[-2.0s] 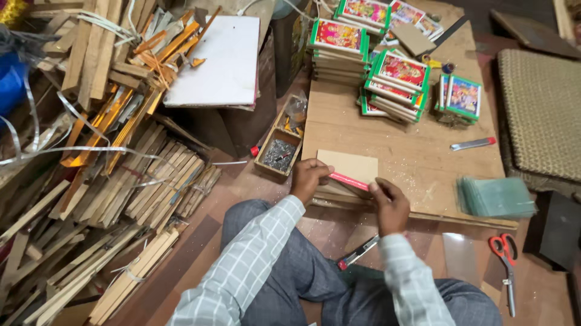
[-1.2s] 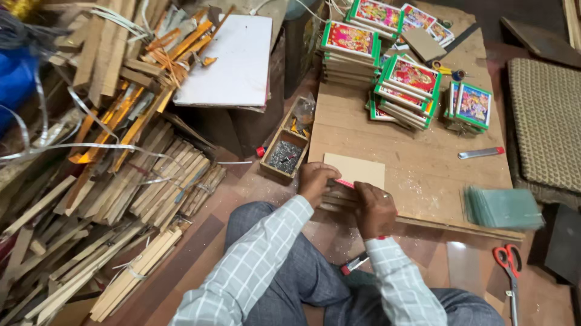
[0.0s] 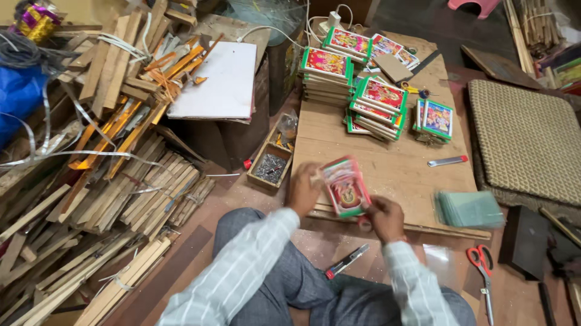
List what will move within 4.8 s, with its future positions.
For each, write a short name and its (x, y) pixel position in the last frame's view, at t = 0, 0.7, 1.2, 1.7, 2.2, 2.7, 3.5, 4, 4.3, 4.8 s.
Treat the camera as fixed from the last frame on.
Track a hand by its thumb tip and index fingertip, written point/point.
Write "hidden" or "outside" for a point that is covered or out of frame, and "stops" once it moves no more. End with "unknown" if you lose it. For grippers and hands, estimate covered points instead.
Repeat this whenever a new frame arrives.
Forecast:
red-edged deity picture frame: (346, 187) (345, 203) stops
small red tape roll: (365, 223) (345, 236) hidden hidden hidden hidden hidden hidden hidden hidden
left hand: (322, 181)/(320, 168) (342, 265)/(345, 243) (342, 250)/(337, 241) (321, 228)/(312, 225) (327, 225)/(323, 220) (327, 221)/(323, 222) (326, 224)/(324, 225) (327, 225)/(325, 227) (327, 227)/(327, 228) (329, 227)/(330, 229)
right hand: (366, 204)/(364, 199) (355, 221)/(354, 222) (354, 221)/(352, 222) (356, 218)/(354, 224) (358, 232)/(362, 229) (359, 233)/(361, 230) (359, 233)/(363, 227) (361, 234)/(363, 226) (354, 226)/(362, 221) (364, 225)/(367, 220)

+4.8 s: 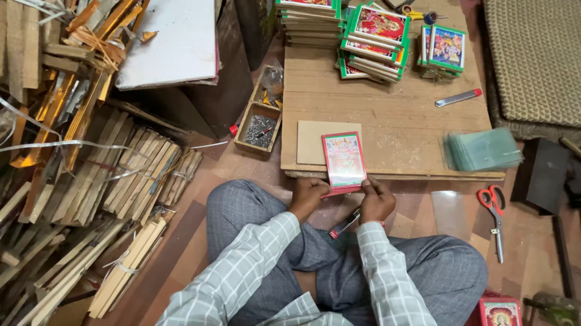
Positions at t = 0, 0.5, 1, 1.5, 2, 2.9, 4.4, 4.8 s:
red-edged deity picture frame: (344, 163) (346, 161) (347, 158) (347, 159) (350, 162) (356, 159) (350, 156) (345, 155)
black utility knife with red end: (345, 224) (351, 215) (341, 213) (340, 212) (336, 215) (338, 243) stops
left hand: (328, 188)/(330, 189) (329, 186)/(331, 189) (330, 183)/(331, 185) (332, 185)/(333, 183) (329, 184)/(333, 184) (323, 155)/(314, 134) (350, 146)/(345, 140) (337, 143)/(337, 143)
right hand: (366, 182)/(369, 175) (347, 212)/(356, 216) (340, 223)/(347, 196) (338, 224)/(340, 197) (336, 229)/(337, 201) (350, 181)/(350, 179) (369, 149)/(367, 146) (370, 151)/(367, 148)

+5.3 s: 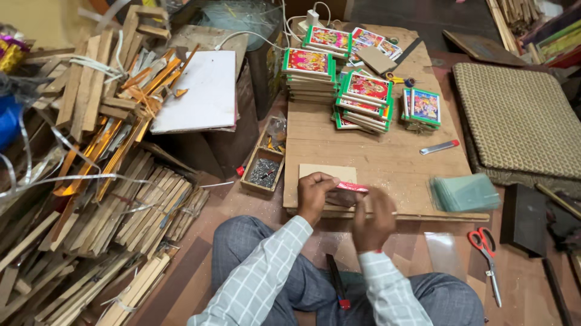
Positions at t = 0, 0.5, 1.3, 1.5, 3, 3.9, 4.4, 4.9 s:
black utility knife with red end: (338, 281) (338, 281) (335, 275) (338, 261) (364, 221) (350, 225) (350, 225) (358, 253)
right hand: (358, 198)/(367, 187) (348, 194)/(347, 186) (329, 267)/(341, 261) (332, 262)/(338, 256) (359, 231)/(369, 209) (347, 235)/(354, 211) (347, 233)/(353, 210) (354, 246)/(365, 241)

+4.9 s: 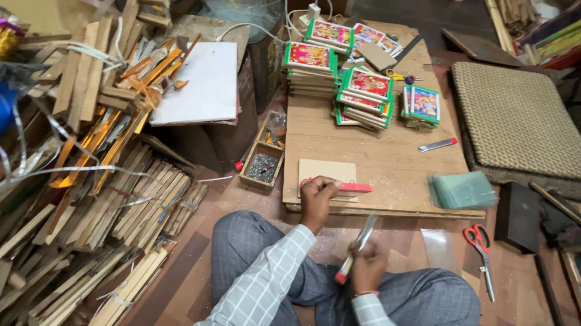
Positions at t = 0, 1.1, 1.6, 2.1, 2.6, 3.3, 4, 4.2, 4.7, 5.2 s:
red-edged deity picture frame: (349, 190) (347, 188) (347, 189) (335, 195) (358, 210) (363, 223) (357, 263) (358, 272) (355, 216) (348, 187)
black utility knife with red end: (357, 248) (336, 257) stops
left hand: (338, 183)/(337, 187) (338, 188)/(345, 177) (342, 188)/(338, 182) (324, 169)/(322, 162) (350, 192)/(357, 183) (355, 200)/(357, 200) (360, 234)/(371, 228) (361, 241)/(370, 233) (350, 209)/(352, 200) (340, 185)/(345, 174)
right hand: (353, 242)/(364, 236) (357, 185)/(358, 179) (358, 191)/(358, 184) (340, 195)/(343, 186) (351, 208)/(359, 203) (362, 229)/(366, 224) (355, 255)/(354, 244) (353, 261)/(353, 253) (366, 220)/(373, 207) (332, 211)/(338, 212)

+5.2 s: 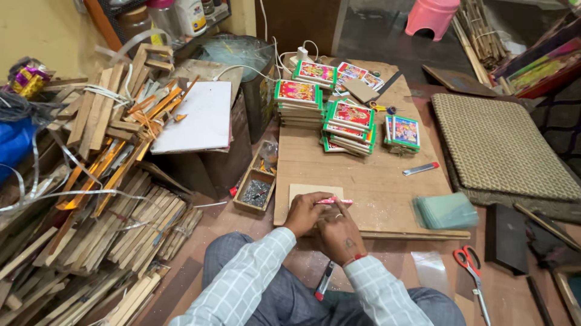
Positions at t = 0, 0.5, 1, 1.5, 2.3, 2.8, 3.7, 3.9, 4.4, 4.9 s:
red-edged deity picture frame: (332, 207) (330, 207) (330, 207) (330, 204) (324, 204) (326, 206) (342, 221) (350, 239) (377, 284) outside
left hand: (325, 206)/(330, 196) (327, 206)/(333, 192) (321, 208)/(335, 194) (322, 202)/(333, 190) (321, 204)/(325, 185) (323, 206)/(324, 186) (335, 207)/(333, 192) (345, 220)/(346, 213) (361, 252)/(362, 253) outside
right hand: (318, 231)/(323, 232) (319, 239)/(323, 241) (316, 255)/(319, 241) (316, 245)/(317, 236) (337, 204)/(332, 195) (338, 204)/(337, 195) (324, 237)/(366, 209) (328, 256)/(376, 224) (368, 310)/(415, 278) outside

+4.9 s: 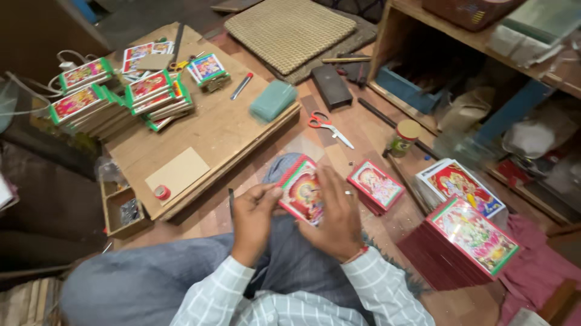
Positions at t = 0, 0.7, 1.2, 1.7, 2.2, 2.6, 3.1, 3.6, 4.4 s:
red-edged deity picture frame: (304, 192) (366, 176) (360, 168) (360, 168) hidden hidden hidden hidden hidden
small red tape roll: (162, 192) (162, 192) (162, 192) (162, 192) (162, 192) (162, 192) hidden hidden (157, 179)
green-edged deity picture frame: (149, 86) (149, 86) (149, 86) (149, 86) (152, 81) (156, 67) (195, 105) (211, 147) (200, 174)
left hand: (277, 188)/(282, 185) (223, 213)/(220, 208) (221, 207)/(218, 198) (173, 128)/(161, 113) (172, 90)/(162, 60) (169, 70)/(150, 42) (188, 96)/(176, 95) (160, 176)/(145, 173) (153, 184)/(153, 177)
right hand: (302, 219)/(322, 169) (362, 193)/(377, 165) (337, 144)/(348, 130) (204, 154)/(203, 144) (200, 150)/(199, 141) (206, 138)/(209, 124) (236, 123)/(245, 112) (226, 141)/(226, 143) (222, 153)/(223, 147)

